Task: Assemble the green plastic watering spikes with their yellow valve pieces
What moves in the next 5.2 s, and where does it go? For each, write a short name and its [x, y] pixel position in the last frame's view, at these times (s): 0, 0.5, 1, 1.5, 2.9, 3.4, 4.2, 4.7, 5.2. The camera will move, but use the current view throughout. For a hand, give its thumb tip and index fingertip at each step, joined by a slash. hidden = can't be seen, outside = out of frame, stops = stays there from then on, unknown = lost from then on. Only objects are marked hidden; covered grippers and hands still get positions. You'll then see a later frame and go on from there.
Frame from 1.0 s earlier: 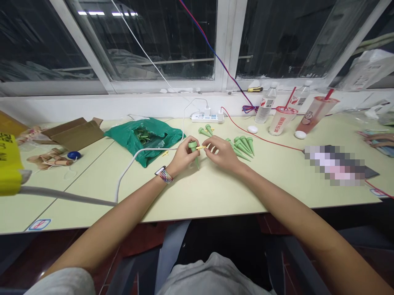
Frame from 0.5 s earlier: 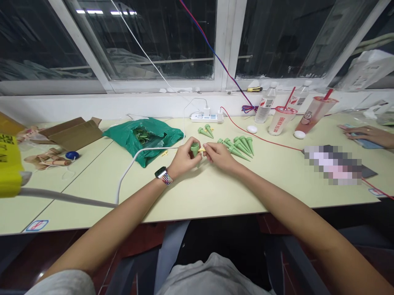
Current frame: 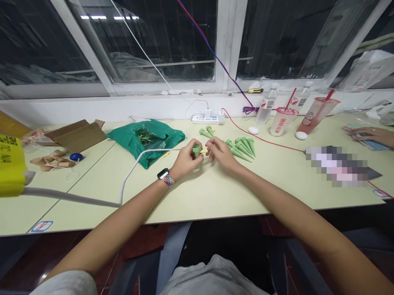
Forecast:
right hand: [206, 145]/[207, 147] [202, 146]/[207, 158] [203, 152]/[206, 148] [205, 144]/[208, 154] [202, 146]/[212, 157] [204, 145]/[210, 156] [206, 146]/[210, 156] [204, 141]/[212, 154] [205, 146]/[210, 155]

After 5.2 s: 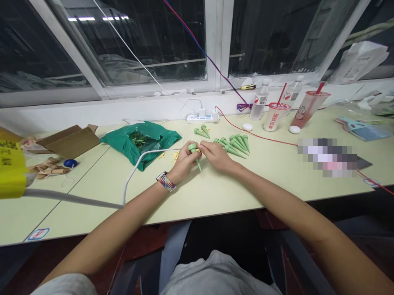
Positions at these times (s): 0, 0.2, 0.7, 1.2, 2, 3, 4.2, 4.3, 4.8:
green plastic watering spike: [196, 155] [193, 151] [195, 152] [187, 145] [203, 131] stops
small yellow valve piece: [200, 150] [199, 150] [200, 153] [192, 142] hidden [208, 129] stops
green plastic watering spike: [219, 143] [219, 143] [219, 143] [219, 143] hidden [216, 142] [170, 139] stops
left hand: [203, 153]/[199, 149] [202, 155]/[197, 147] [199, 157]/[198, 147] [195, 146]/[188, 141] [188, 149]/[188, 138] [201, 149]/[202, 142] [167, 127]/[170, 131] stops
right hand: [199, 146]/[204, 155] [196, 143]/[204, 153] [195, 142]/[207, 151] [198, 156]/[199, 155] [202, 140]/[201, 138] [214, 145]/[215, 142] [177, 168]/[174, 170] [178, 170]/[176, 173] [181, 172]/[179, 175]

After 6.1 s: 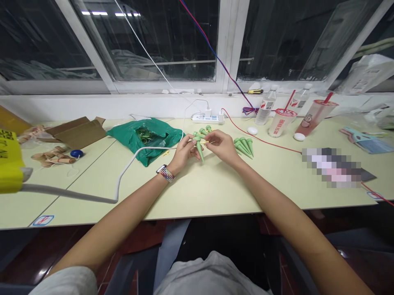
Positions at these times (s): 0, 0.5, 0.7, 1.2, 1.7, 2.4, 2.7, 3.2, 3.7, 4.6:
green plastic watering spike: [199, 148] [204, 147] [205, 147] [204, 146] [203, 147] [205, 145] [204, 148] [204, 150] [202, 146] [181, 136]
small yellow valve piece: [206, 143] [207, 140] [207, 141] [208, 141] [206, 143] [207, 141] [206, 143] [205, 145] [205, 143] [186, 135]
left hand: [199, 141]/[195, 142] [205, 146]/[201, 145] [206, 147]/[201, 147] [207, 147]/[199, 147] [205, 149]/[197, 150] [205, 145]/[204, 138] [204, 147]/[203, 140] [204, 149]/[203, 144] [204, 146]/[202, 140] [187, 137]/[183, 130]
right hand: [206, 144]/[206, 141] [206, 141]/[209, 135] [205, 140]/[207, 134] [206, 141]/[208, 137] [205, 143]/[205, 140] [207, 139]/[210, 139] [207, 142]/[209, 141] [206, 145]/[205, 146] [207, 143]/[207, 142] [200, 159]/[194, 156]

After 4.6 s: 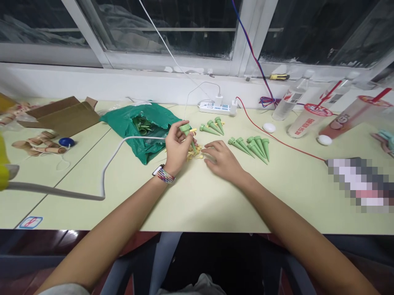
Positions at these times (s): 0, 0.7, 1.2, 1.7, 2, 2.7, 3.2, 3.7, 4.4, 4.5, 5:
green plastic watering spike: [187, 131] [189, 132] [190, 133] [202, 143] [204, 146] [205, 146] [206, 146] [207, 147] [208, 152] [209, 153] [209, 149]
small yellow valve piece: [193, 130] [196, 132] [196, 132] [208, 142] [209, 144] [211, 144] [211, 146] [213, 147] hidden hidden hidden
small yellow valve pin: hidden hidden [200, 160] [214, 142] [213, 145] [215, 145] [214, 146] stops
left hand: [194, 132]/[189, 124] [199, 134]/[192, 124] [199, 134]/[193, 124] [211, 145]/[208, 133] [213, 148]/[211, 137] [214, 147]/[211, 136] [216, 148]/[212, 137] [215, 151]/[214, 138] [216, 153]/[215, 142] [218, 152]/[216, 146] [213, 154]/[217, 142]
right hand: [207, 158]/[200, 154] [195, 165]/[196, 162] [204, 161]/[198, 162] [218, 145]/[217, 144] [214, 145]/[214, 145] [216, 138]/[217, 150] [213, 141]/[219, 154] [214, 142]/[224, 153] unknown

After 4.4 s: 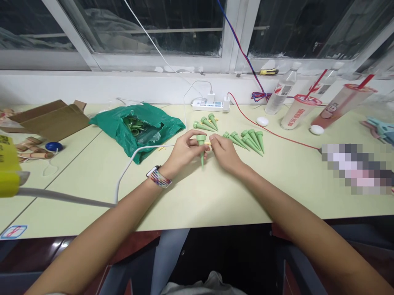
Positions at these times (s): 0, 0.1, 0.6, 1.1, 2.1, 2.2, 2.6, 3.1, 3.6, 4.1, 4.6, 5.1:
green plastic watering spike: [201, 147] [202, 148] [202, 144] [200, 142] [201, 145] [201, 143] [204, 146] [207, 147] [190, 138] [222, 116] [220, 119] [219, 120]
small yellow valve pin: [208, 143] [207, 143] [208, 143] [207, 142] [207, 140] [207, 143] [209, 143] [210, 142] hidden hidden hidden [224, 118]
left hand: [210, 147]/[208, 138] [211, 146]/[209, 141] [207, 149]/[209, 137] [206, 146]/[207, 135] [211, 146]/[206, 135] [208, 147]/[206, 136] [211, 147]/[209, 138] [214, 146]/[207, 138] [196, 135]/[191, 131] [198, 137]/[196, 128] [201, 141]/[201, 135] [203, 144]/[204, 141]

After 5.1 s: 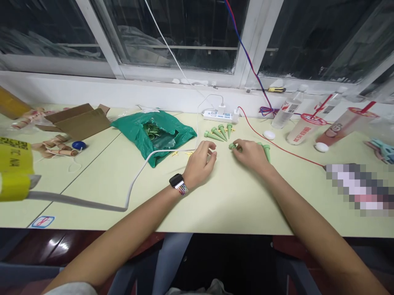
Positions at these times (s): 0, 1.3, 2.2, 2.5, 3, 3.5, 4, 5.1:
green plastic watering spike: [235, 147] [186, 139] [199, 140] [199, 142] [202, 144] [206, 153] [208, 158] [208, 162]
small yellow valve piece: hidden hidden [199, 175] [202, 175] [209, 163] [218, 153] [217, 152] [215, 156]
left hand: [215, 153]/[216, 150] [184, 125]/[183, 129] [197, 134]/[197, 128] [198, 134]/[198, 129] [205, 137]/[200, 130] [211, 140]/[212, 144] [217, 142]/[213, 153] [216, 146]/[214, 159]
right hand: [236, 149]/[234, 146] [204, 176]/[194, 171] [204, 173]/[198, 170] [204, 174]/[201, 175] [212, 167]/[209, 167] [218, 154]/[218, 152] [218, 155]/[218, 152] [220, 159]/[214, 161]

